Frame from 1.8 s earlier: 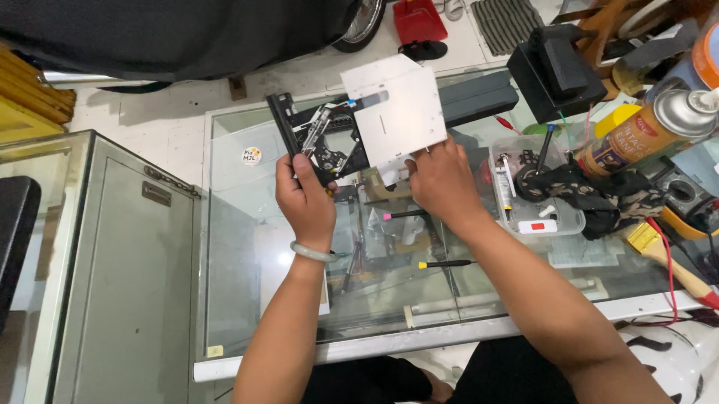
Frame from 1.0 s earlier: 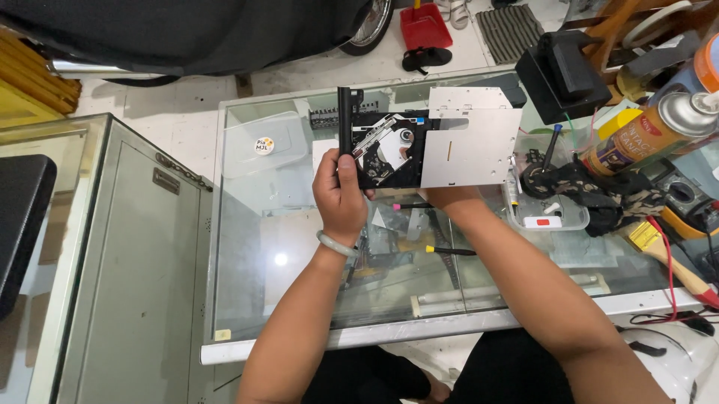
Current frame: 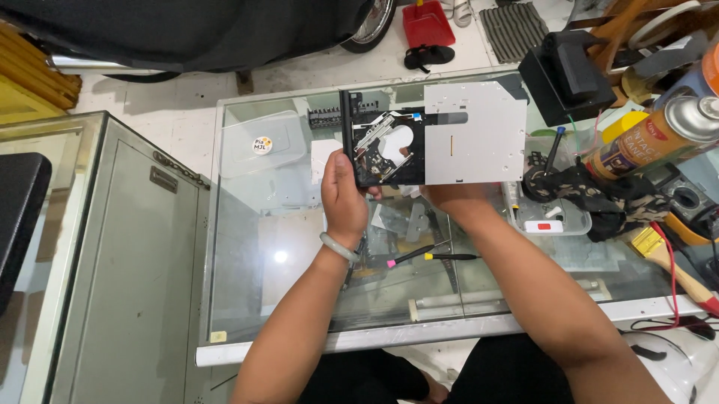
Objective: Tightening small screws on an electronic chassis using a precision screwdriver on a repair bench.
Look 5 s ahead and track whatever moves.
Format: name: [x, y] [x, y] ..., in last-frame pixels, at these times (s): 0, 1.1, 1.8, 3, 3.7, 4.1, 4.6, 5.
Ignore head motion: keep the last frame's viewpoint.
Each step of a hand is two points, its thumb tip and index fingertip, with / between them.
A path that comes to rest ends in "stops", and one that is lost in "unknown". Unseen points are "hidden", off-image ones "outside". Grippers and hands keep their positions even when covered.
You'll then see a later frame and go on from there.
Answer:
slim optical drive with black tray and silver casing: [427, 137] [415, 87] [467, 141] [448, 132] [467, 137] [471, 137] [479, 139] [477, 139]
left hand: [338, 157]/[366, 157] [369, 154]/[370, 155] [376, 172]/[382, 161] [372, 163]/[377, 170] [393, 174]/[397, 180] [395, 177]/[398, 182] stops
right hand: [417, 166]/[429, 179] [456, 147]/[449, 131] [502, 121]/[481, 119] [450, 154]/[455, 151] [445, 152]/[453, 154] [444, 154]/[454, 154] stops

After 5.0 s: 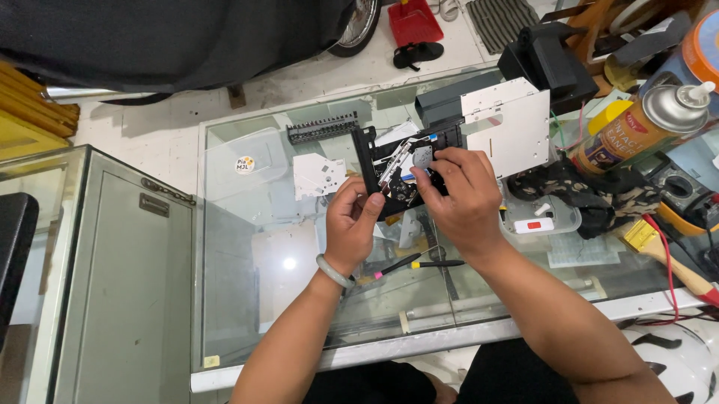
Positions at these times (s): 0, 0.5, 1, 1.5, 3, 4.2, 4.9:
slim optical drive with black tray and silver casing: [453, 144] [452, 144] [452, 144] [432, 166] [347, 106] [386, 120] [416, 136]
small round silver spindle motor: [422, 158] [423, 159] [421, 161] [414, 169] [312, 117] [353, 127] [379, 138]
left hand: [379, 191]/[383, 193] [379, 193]/[383, 195] [379, 192]/[384, 194] [368, 183]/[372, 187] [276, 156]/[288, 162] [320, 167]/[331, 174] [336, 173]/[347, 179]
right hand: [415, 164]/[430, 167] [416, 164]/[427, 156] [415, 165]/[424, 155] [436, 168]/[427, 167] [443, 183]/[444, 181] [413, 181]/[411, 168] [425, 172]/[434, 165]

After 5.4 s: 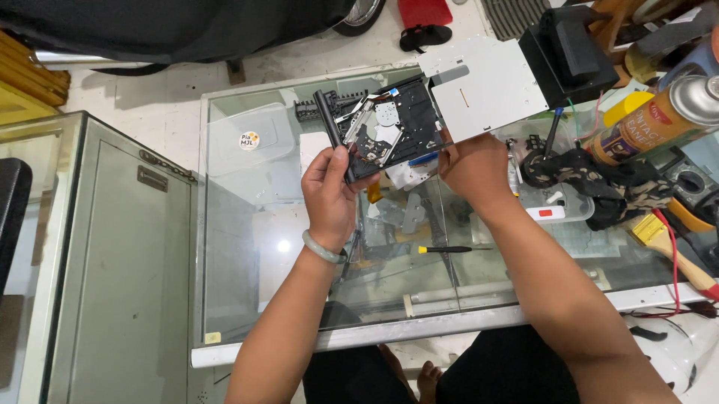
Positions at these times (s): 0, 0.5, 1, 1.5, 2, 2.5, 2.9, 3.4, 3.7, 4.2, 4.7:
slim optical drive with black tray and silver casing: [430, 110] [430, 111] [433, 110] [439, 117] [441, 116] [432, 110] [422, 106] [410, 99] [411, 100] [414, 102] [417, 102]
small round silver spindle motor: [386, 113] [387, 114] [390, 114] [397, 121] [398, 121] [391, 117] [384, 113] [370, 105] [371, 107] [375, 107] [379, 109]
black precision screwdriver with pink cap: hidden hidden hidden hidden hidden [429, 202] [443, 191] [441, 185] [418, 195] hidden hidden
right hand: [445, 149]/[452, 148] [423, 164]/[427, 159] [412, 165]/[425, 176] [403, 165]/[414, 181] [397, 164]/[407, 174] [416, 201]/[418, 197] [426, 183]/[419, 183] [435, 188]/[421, 183] [420, 200]/[403, 195] [418, 188]/[404, 189] [417, 184]/[405, 187]

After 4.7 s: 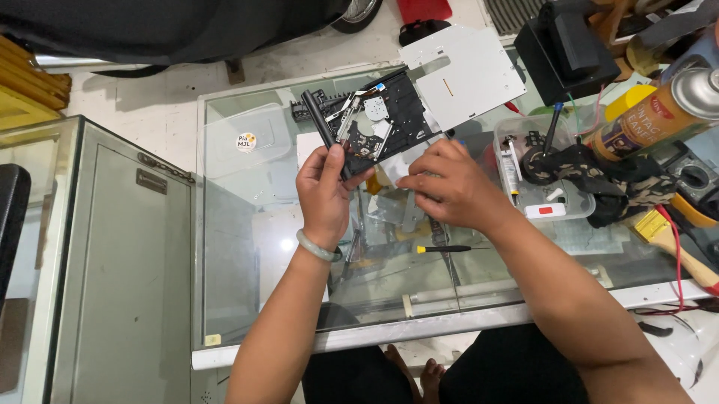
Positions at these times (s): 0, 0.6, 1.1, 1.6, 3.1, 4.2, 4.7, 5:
slim optical drive with black tray and silver casing: [413, 101] [412, 99] [414, 98] [443, 114] [428, 135] [435, 150] [437, 156] [436, 156]
small round silver spindle motor: [375, 108] [374, 105] [380, 106] [413, 125] [396, 160] [409, 171] stops
left hand: [335, 147]/[345, 152] [335, 149]/[345, 149] [355, 151]/[356, 148] [402, 174]/[397, 167] [370, 171]/[368, 141] [386, 178]/[383, 148] [393, 180]/[392, 150] [394, 179]/[392, 149]
right hand: [414, 183]/[402, 187] [365, 240]/[360, 244] [430, 153]/[433, 119] [505, 119]/[510, 95] [460, 144]/[436, 142] [436, 156]/[413, 163] [427, 158]/[420, 149] [432, 153]/[425, 146]

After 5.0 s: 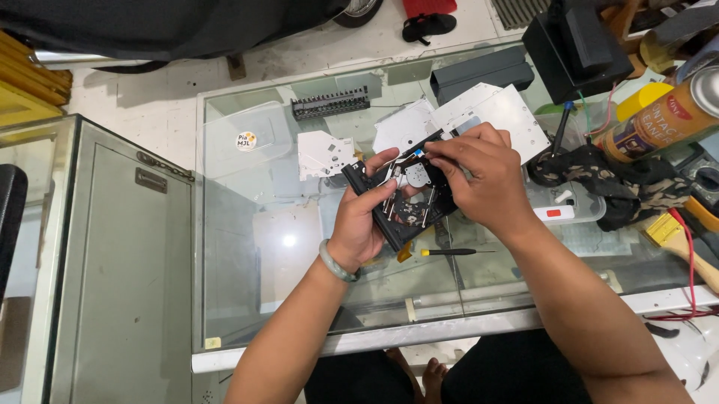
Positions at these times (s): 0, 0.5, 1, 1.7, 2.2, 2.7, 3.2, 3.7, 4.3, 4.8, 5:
small round silver spindle motor: [417, 175] [415, 173] [411, 171] [404, 166] [404, 167] [411, 171] [412, 172] [416, 175] [418, 179] stops
left hand: [396, 180]/[395, 149] [392, 180]/[391, 149] [389, 176]/[388, 144] [380, 175]/[379, 147] [380, 176]/[379, 147] [389, 177]/[387, 145] [391, 177]/[390, 146] [393, 179]/[392, 147] [395, 182]/[397, 152] stops
right hand: [436, 154]/[428, 147] [438, 152]/[428, 145] [453, 139]/[440, 139] [452, 137]/[442, 139] [456, 140]/[446, 136] [444, 148]/[437, 150] [447, 151]/[437, 156] [444, 152]/[434, 156] [434, 161]/[427, 167] [430, 163]/[418, 162] [429, 167]/[419, 168]

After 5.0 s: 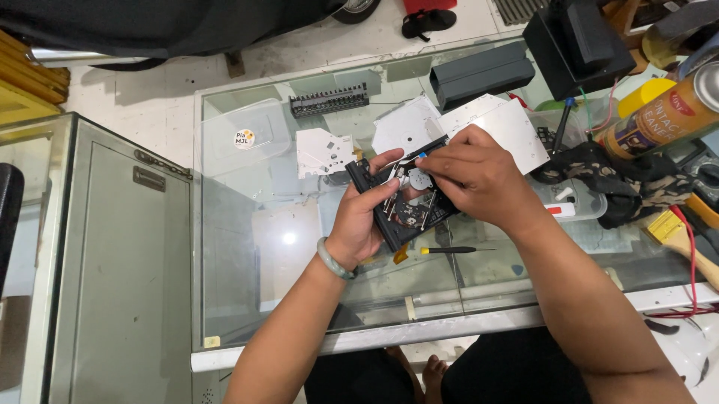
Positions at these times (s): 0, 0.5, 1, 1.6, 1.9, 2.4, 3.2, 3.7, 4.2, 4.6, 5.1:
left hand: [398, 180]/[400, 151] [397, 180]/[399, 150] [398, 181]/[400, 150] [397, 182]/[400, 151] [396, 182]/[401, 153] [399, 185]/[403, 156] [412, 190]/[411, 157] [414, 193]/[415, 161] [414, 193]/[413, 162] [408, 189]/[409, 161] [407, 189]/[408, 161]
right hand: [429, 164]/[419, 166] [430, 161]/[424, 167] [432, 158]/[428, 160] [434, 161]/[430, 160] [433, 164]/[431, 160] [431, 167]/[431, 164] [433, 166]/[436, 167] stops

